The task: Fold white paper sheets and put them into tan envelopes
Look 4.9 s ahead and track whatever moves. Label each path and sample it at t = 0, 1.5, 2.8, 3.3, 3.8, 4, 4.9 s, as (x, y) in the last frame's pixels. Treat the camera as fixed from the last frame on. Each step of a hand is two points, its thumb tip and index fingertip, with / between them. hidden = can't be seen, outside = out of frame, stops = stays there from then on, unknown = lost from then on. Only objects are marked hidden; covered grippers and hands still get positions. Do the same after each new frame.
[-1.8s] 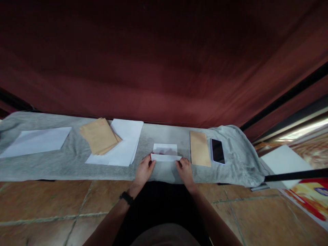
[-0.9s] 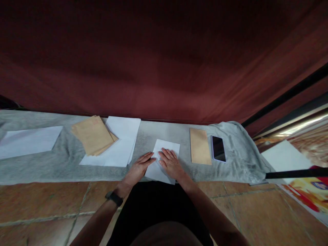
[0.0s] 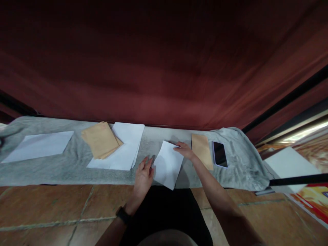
folded white paper sheet: (168, 165) (165, 159) (162, 157) (160, 160) (162, 160) (162, 160) (162, 157)
left hand: (152, 168)/(153, 159) (156, 154)/(155, 146) (151, 163)/(149, 164) (150, 172)/(147, 168) (142, 173)/(146, 168) (149, 176)/(151, 170) (151, 163)/(148, 156)
right hand: (175, 149)/(176, 150) (172, 156)/(174, 148) (171, 179)/(167, 167) (176, 176)/(170, 166) (176, 174)/(170, 171) (176, 172)/(171, 170) (175, 162)/(176, 156)

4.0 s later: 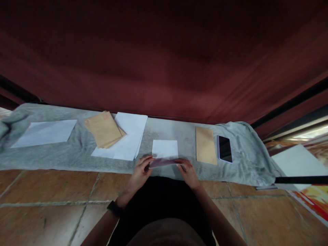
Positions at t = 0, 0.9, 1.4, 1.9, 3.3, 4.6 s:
left hand: (151, 167)/(154, 161) (153, 154)/(151, 148) (153, 154)/(153, 149) (168, 152)/(168, 145) (175, 155)/(176, 146) (178, 169)/(180, 159)
right hand: (178, 165)/(174, 163) (178, 154)/(179, 148) (174, 155)/(174, 148) (170, 157)/(170, 147) (173, 166)/(173, 156) (178, 145)/(176, 139)

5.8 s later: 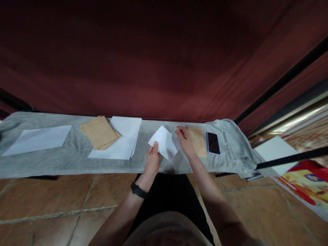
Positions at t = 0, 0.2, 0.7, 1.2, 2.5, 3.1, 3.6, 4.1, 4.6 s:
folded white paper sheet: (163, 142) (162, 146) (164, 150) (165, 148) (166, 148) (169, 147) (164, 150) (165, 150) (161, 150)
left hand: (156, 143)/(160, 142) (154, 146)/(156, 144) (154, 156)/(152, 149) (161, 157)/(162, 149) (167, 156)/(168, 146) (159, 152)/(160, 143) (158, 158)/(158, 148) (153, 158)/(163, 154) (152, 143)/(152, 144)
right hand: (177, 132)/(176, 130) (174, 145)/(176, 140) (176, 149)/(175, 143) (171, 152)/(169, 146) (170, 157)/(172, 148) (162, 154)/(163, 146) (170, 156)/(174, 146) (168, 159)/(170, 149) (171, 144)/(170, 145)

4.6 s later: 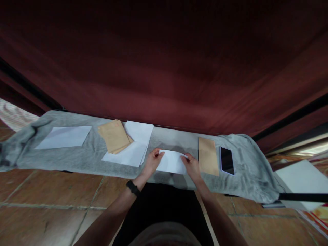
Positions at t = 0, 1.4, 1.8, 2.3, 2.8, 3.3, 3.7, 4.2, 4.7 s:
tan envelope: (114, 136) (114, 136) (114, 136) (112, 137) (109, 138) (132, 150) (134, 152) stops
left hand: (164, 153)/(164, 154) (166, 172)/(168, 161) (153, 167)/(156, 157) unknown
right hand: (182, 157)/(181, 157) (170, 168)/(168, 160) (169, 166)/(170, 158) (165, 166)/(166, 156) (165, 166)/(167, 157) (165, 165)/(167, 156) (168, 165)/(169, 156) (177, 168)/(175, 159) (155, 157)/(152, 152)

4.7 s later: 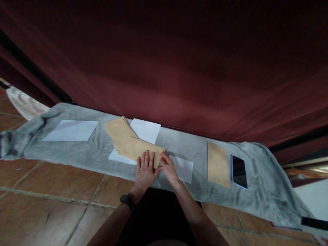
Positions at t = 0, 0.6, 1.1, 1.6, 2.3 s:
tan envelope: (142, 151) (144, 151) (141, 150) (142, 151) (147, 156)

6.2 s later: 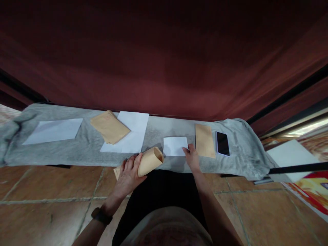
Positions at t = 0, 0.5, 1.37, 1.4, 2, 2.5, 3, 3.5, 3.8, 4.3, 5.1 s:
folded white paper sheet: (175, 146) (172, 154) (171, 152) (172, 152) (172, 153) (174, 150) hidden hidden hidden hidden hidden
tan envelope: (141, 164) (142, 165) (153, 160) (153, 159) (154, 158) (158, 156) (162, 146) (167, 138) (166, 137) (167, 138) (164, 139)
left hand: (142, 174)/(141, 154) (143, 174)/(142, 154) (153, 169)/(155, 148) (153, 169)/(156, 148) (155, 167)/(160, 147) (157, 165)/(161, 146) (159, 154)/(152, 139) (171, 153)/(167, 151) (168, 153)/(166, 150) (168, 153)/(166, 150) (155, 150)/(155, 145)
right hand: (183, 148)/(184, 149) (183, 153)/(182, 156) (171, 157)/(168, 160) (171, 157)/(168, 160) (171, 158)/(168, 161) (175, 155)/(176, 151) unknown

